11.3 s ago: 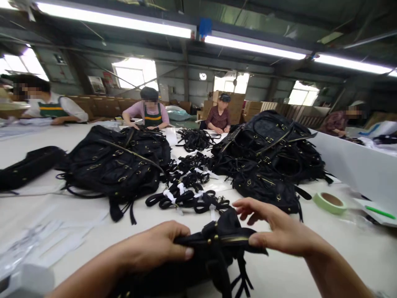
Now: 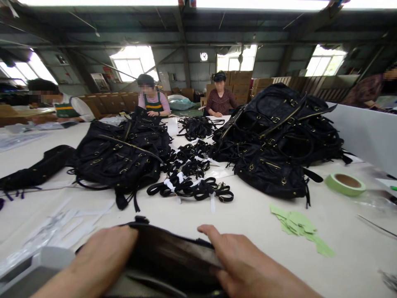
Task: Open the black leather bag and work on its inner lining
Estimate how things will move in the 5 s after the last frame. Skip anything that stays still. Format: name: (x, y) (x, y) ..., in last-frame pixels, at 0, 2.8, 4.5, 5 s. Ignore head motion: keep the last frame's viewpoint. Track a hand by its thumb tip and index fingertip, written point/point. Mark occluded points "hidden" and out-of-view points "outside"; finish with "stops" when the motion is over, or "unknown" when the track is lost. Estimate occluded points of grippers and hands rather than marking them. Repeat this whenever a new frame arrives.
black leather bag with beige lining: (171, 265) (193, 271) hidden hidden
bundled black shoulder strap: (214, 191) (170, 241) hidden hidden
right hand: (218, 275)/(198, 231) (177, 272)/(186, 275) unknown

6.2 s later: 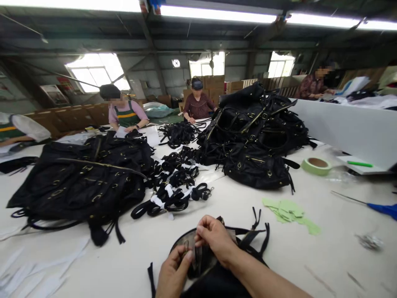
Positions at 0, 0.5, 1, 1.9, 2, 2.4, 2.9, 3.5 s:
left hand: (193, 251)/(192, 249) (191, 247)/(190, 244) (188, 247)/(185, 242) (188, 249)/(184, 250) (188, 249)/(184, 250) (190, 248)/(185, 250) (189, 250)/(185, 250) (179, 252)/(181, 248)
right hand: (196, 225)/(199, 229) (201, 221)/(202, 227) (198, 223)/(200, 229) (198, 228)/(200, 223) (202, 226)/(207, 211) (216, 227)/(220, 211) (197, 246)/(189, 239) (195, 251)/(190, 252)

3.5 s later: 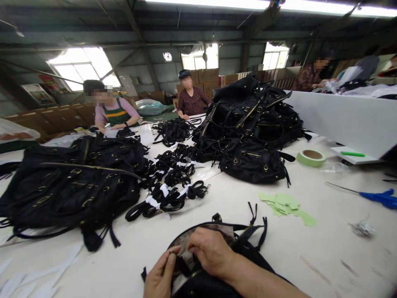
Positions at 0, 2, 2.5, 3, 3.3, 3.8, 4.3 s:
black leather bag with beige lining: (214, 267) hidden (185, 290) (205, 277) (204, 274) stops
bundled black shoulder strap: (188, 265) hidden (179, 266) (184, 258) (184, 257) (192, 247) (189, 245)

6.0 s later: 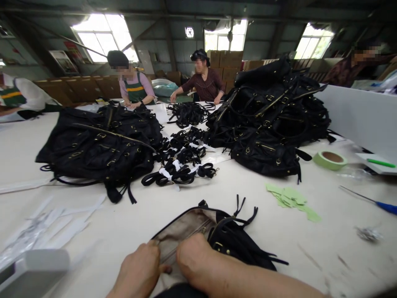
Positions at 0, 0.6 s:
black leather bag with beige lining: (202, 252) (209, 241)
left hand: (160, 266)/(158, 263) (167, 238)/(167, 246)
right hand: (186, 271)/(182, 271) (192, 245)/(186, 242)

